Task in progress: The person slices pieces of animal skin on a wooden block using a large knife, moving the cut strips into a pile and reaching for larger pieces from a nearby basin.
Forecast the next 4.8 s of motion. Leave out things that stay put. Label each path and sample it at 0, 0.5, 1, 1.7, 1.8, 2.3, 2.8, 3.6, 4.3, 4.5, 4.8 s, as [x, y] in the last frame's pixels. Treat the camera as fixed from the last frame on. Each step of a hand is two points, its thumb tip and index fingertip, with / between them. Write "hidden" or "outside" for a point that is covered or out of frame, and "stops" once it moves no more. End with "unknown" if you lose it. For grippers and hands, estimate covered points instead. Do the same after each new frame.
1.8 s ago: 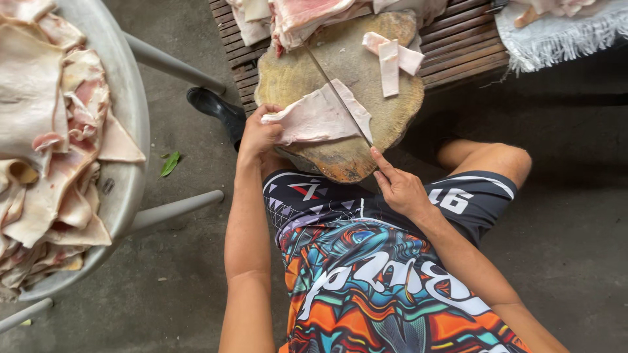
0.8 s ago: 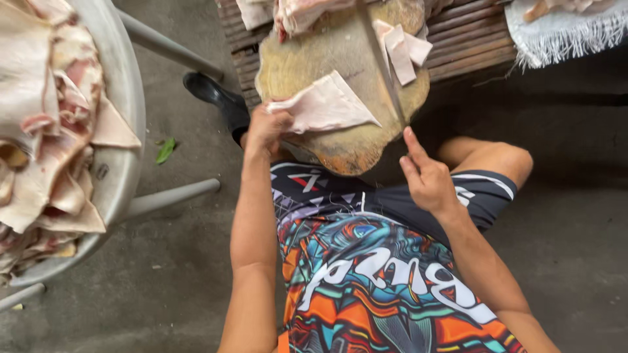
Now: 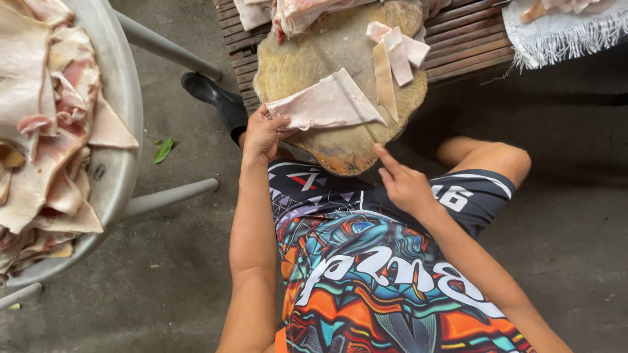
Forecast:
large knife: [353, 106] [358, 79] [422, 91] [381, 89] [337, 92] [361, 82] [345, 77] [358, 86] [429, 66] [470, 64] [470, 72]
tapered piece of pale skin: [324, 105] [330, 101] [332, 106] [326, 109] [322, 108] [324, 108] [326, 110] [322, 113] [364, 69] hidden hidden
bunch of skin strips: [397, 51] [397, 51] [397, 51] [397, 51] [397, 51] [392, 59] [391, 63] [391, 63] [391, 63] [405, 71] [388, 77]
left hand: [288, 117]/[283, 102] [305, 112]/[303, 99] [300, 120]/[297, 110] [302, 120]/[300, 112] [303, 121]/[300, 113] [309, 116]/[309, 108] [310, 111]/[308, 105] [293, 116]/[296, 111] [357, 75]/[359, 52] [383, 101]/[416, 39] [348, 126]/[404, 66]
right hand: [385, 171]/[384, 146] [389, 165]/[391, 136] [417, 192]/[435, 167] [394, 188]/[409, 163] [378, 181]/[382, 156] [392, 155]/[394, 125] [390, 181]/[391, 150] [391, 187]/[397, 160] [425, 155]/[444, 122] [443, 151]/[471, 122] [442, 154]/[470, 126]

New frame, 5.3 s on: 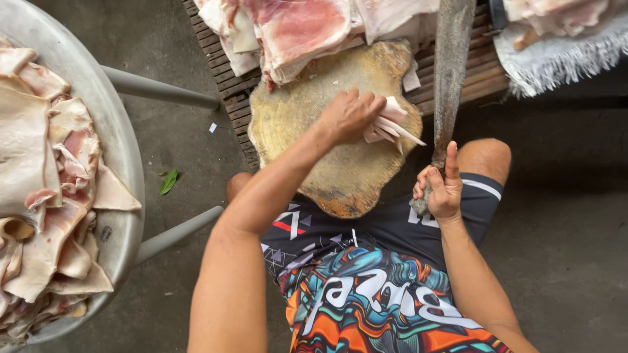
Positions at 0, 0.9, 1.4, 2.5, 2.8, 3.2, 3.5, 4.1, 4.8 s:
large knife: [448, 88] [468, 57] outside [432, 68] [359, 112] [353, 113] [588, 146] [371, 117] [349, 89]
bunch of skin strips: [386, 122] [414, 28] hidden hidden hidden hidden hidden hidden hidden
broad squarish piece of pale skin: [394, 14] [394, 14] [384, 15] [351, 125] [343, 131] [331, 128] [330, 130] [326, 136] [333, 124]
left hand: [363, 124]/[377, 100] [427, 82]/[419, 66] [415, 4]/outside [315, 134]/[309, 111] [305, 143]/[305, 129] [292, 128]/[291, 120] [290, 138]/[288, 125] [292, 136]/[289, 122] [292, 132]/[293, 119]
right hand: [431, 171]/[454, 143] [472, 172]/[498, 129] [574, 107]/[617, 64] [438, 169]/[454, 130] [392, 192]/[392, 163] [391, 187]/[388, 153] [451, 239]/[466, 223] [401, 179]/[399, 150] [412, 193]/[412, 157]

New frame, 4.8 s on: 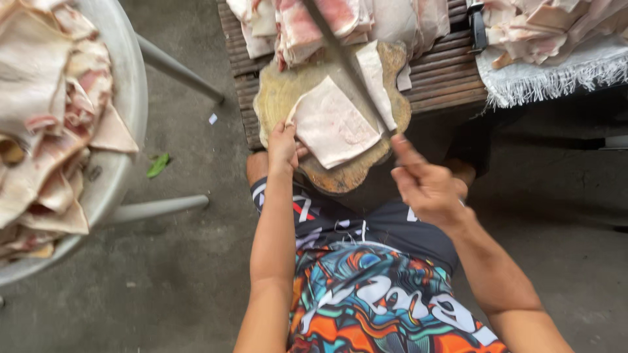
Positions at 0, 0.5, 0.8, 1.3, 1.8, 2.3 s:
large knife: [353, 74] [351, 116] [362, 126] [349, 97] [344, 123] [338, 121]
broad squarish piece of pale skin: [332, 124] [325, 130] [303, 125] [325, 133] [315, 139] [325, 131]
narrow strip of pinkish skin: hidden [356, 109] [361, 110] [365, 97] stops
left hand: [294, 123]/[296, 113] [291, 120]/[293, 114] [286, 132]/[284, 127] [303, 154]/[298, 136] [299, 161]/[288, 134] [317, 161]/[292, 124]
right hand: [398, 176]/[401, 141] [388, 179]/[384, 154] [400, 194]/[400, 166] [398, 196]/[403, 162] [380, 185]/[378, 158] [368, 189]/[367, 162]

